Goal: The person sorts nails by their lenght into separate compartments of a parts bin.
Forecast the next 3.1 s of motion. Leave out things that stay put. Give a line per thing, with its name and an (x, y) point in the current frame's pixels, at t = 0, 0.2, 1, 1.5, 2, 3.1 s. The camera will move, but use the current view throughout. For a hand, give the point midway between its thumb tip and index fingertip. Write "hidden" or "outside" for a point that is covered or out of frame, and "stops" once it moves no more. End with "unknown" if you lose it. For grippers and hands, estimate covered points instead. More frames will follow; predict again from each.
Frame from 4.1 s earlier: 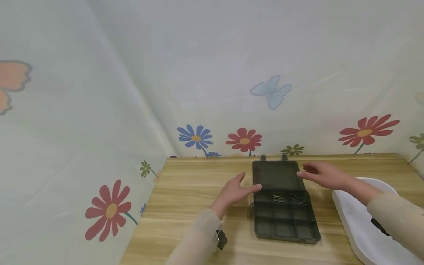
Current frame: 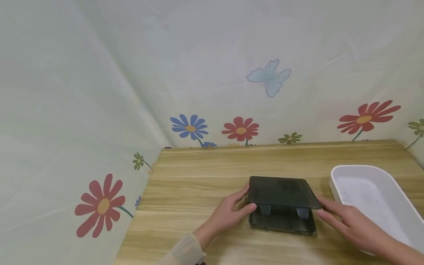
left hand: (247, 192) (247, 195) (247, 206) (258, 207) (261, 211) (260, 214)
right hand: (308, 203) (307, 208) (302, 218) (284, 212) (281, 218) (279, 220)

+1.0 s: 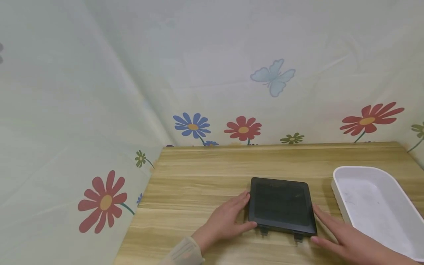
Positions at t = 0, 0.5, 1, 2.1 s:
left hand: (249, 205) (260, 206) (263, 211) (262, 213)
right hand: (304, 218) (286, 212) (283, 217) (281, 220)

